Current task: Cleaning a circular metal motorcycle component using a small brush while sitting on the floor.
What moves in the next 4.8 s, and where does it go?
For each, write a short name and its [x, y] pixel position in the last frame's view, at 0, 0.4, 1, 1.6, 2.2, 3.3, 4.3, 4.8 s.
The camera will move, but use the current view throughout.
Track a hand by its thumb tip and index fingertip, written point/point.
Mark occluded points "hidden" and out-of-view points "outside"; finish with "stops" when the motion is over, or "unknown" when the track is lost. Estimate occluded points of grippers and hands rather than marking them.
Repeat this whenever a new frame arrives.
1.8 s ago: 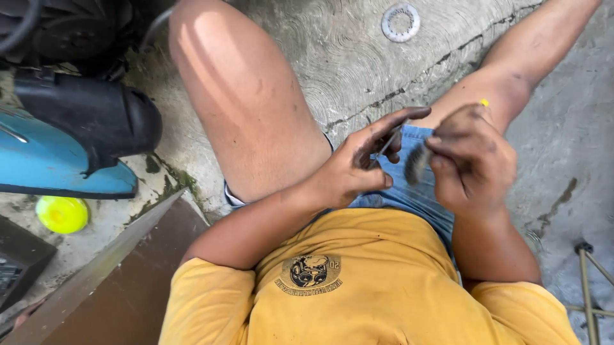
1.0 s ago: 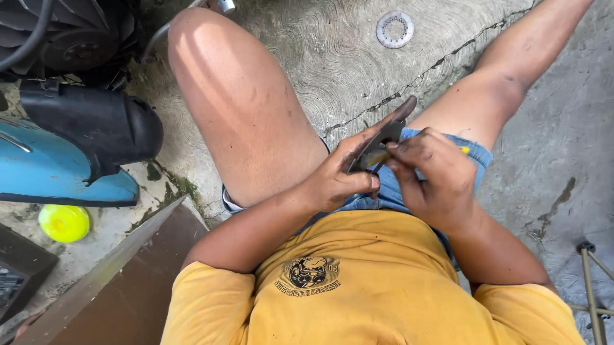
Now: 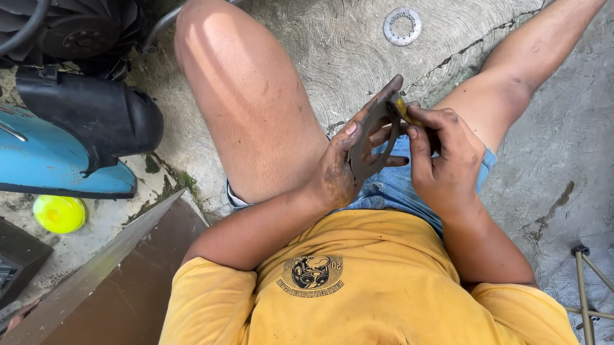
dark metal clutch plate ring: [374, 141] [370, 141] [372, 151] [372, 148] [371, 151] [364, 149] stops
small yellow-handled brush: [432, 131] [421, 132] [422, 138] [404, 171] [415, 146] [413, 136] [418, 130] [411, 141]
left hand: [357, 128]/[396, 82] [355, 114]/[392, 86] [360, 136]/[396, 121] [370, 136]/[403, 99] [372, 137]/[403, 101] [341, 135]/[387, 99] [333, 131]/[368, 106] [333, 128]/[376, 109]
right hand: [414, 128]/[415, 112] [409, 131]/[403, 120] [402, 132]/[395, 127] [381, 173]/[369, 160] [404, 137]/[395, 125] [399, 132]/[395, 124] [404, 123]/[405, 114] [392, 137]/[393, 128]

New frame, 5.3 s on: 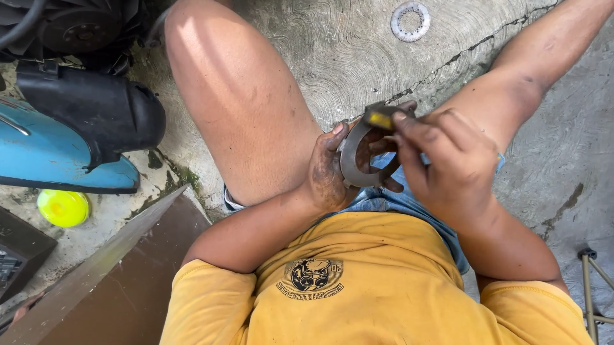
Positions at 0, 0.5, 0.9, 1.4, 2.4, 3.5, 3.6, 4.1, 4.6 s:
dark metal clutch plate ring: [372, 149] [382, 151] [383, 158] [373, 151] [367, 152] [357, 139] stops
small yellow-handled brush: [422, 139] [442, 128] [431, 160] [411, 165] [417, 143] [414, 141] [408, 148] [418, 143] [416, 144]
left hand: [342, 125]/[391, 115] [347, 132]/[394, 114] [347, 149]/[409, 119] [339, 133]/[398, 98] [331, 135]/[389, 101] [325, 126]/[379, 93] [319, 126]/[375, 98] stops
right hand: [403, 130]/[401, 119] [426, 120]/[424, 113] [398, 161]/[390, 147] [378, 170]/[369, 156] [396, 140]/[392, 127] [378, 139]/[376, 131] [371, 143]/[366, 136] [385, 136]/[377, 129] [382, 139]/[376, 129]

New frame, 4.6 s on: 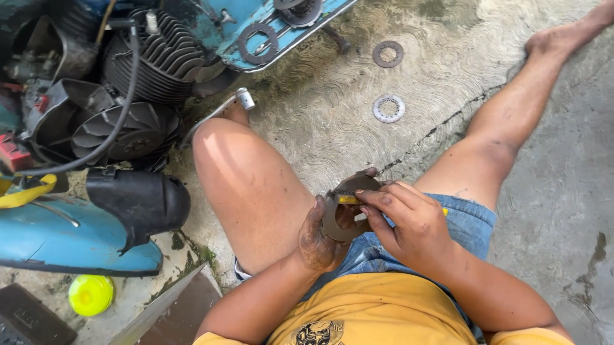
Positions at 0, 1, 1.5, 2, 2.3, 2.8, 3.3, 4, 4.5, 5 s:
dark metal clutch plate ring: [351, 207] [350, 209] [346, 203] [348, 206] [348, 206] [344, 205] stops
small yellow-handled brush: [391, 205] [389, 205] [385, 199] [389, 201] [390, 199] [385, 198] [385, 198] [371, 213] [375, 204] [382, 191]
left hand: [315, 198]/[362, 173] [314, 199]/[362, 174] [309, 193]/[358, 166] [309, 204]/[357, 165] [310, 202]/[356, 165] [307, 203]/[350, 162] [303, 212]/[348, 162] [297, 206]/[338, 158] [303, 205]/[346, 161] [301, 204]/[345, 160]
right hand: [365, 203]/[358, 197] [364, 203]/[357, 196] [359, 197]/[353, 189] [364, 197]/[357, 192] [365, 196]/[358, 189] [363, 195]/[357, 189] [363, 193]/[355, 188] [352, 213]/[344, 207] [356, 204]/[353, 197] [366, 187]/[358, 179]

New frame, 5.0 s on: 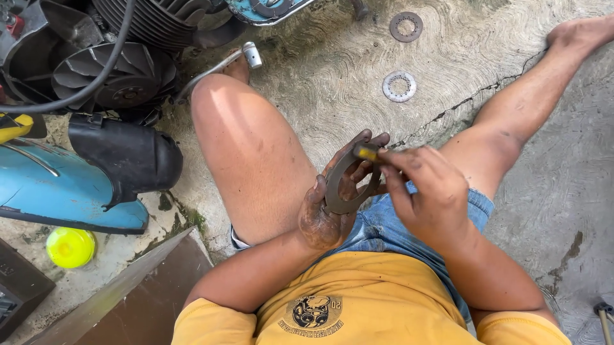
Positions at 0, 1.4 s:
small yellow-handled brush: [403, 170] [393, 197]
left hand: [315, 174]/[364, 132] [312, 167]/[377, 143]
right hand: [385, 163]/[379, 154] [364, 201]/[350, 188]

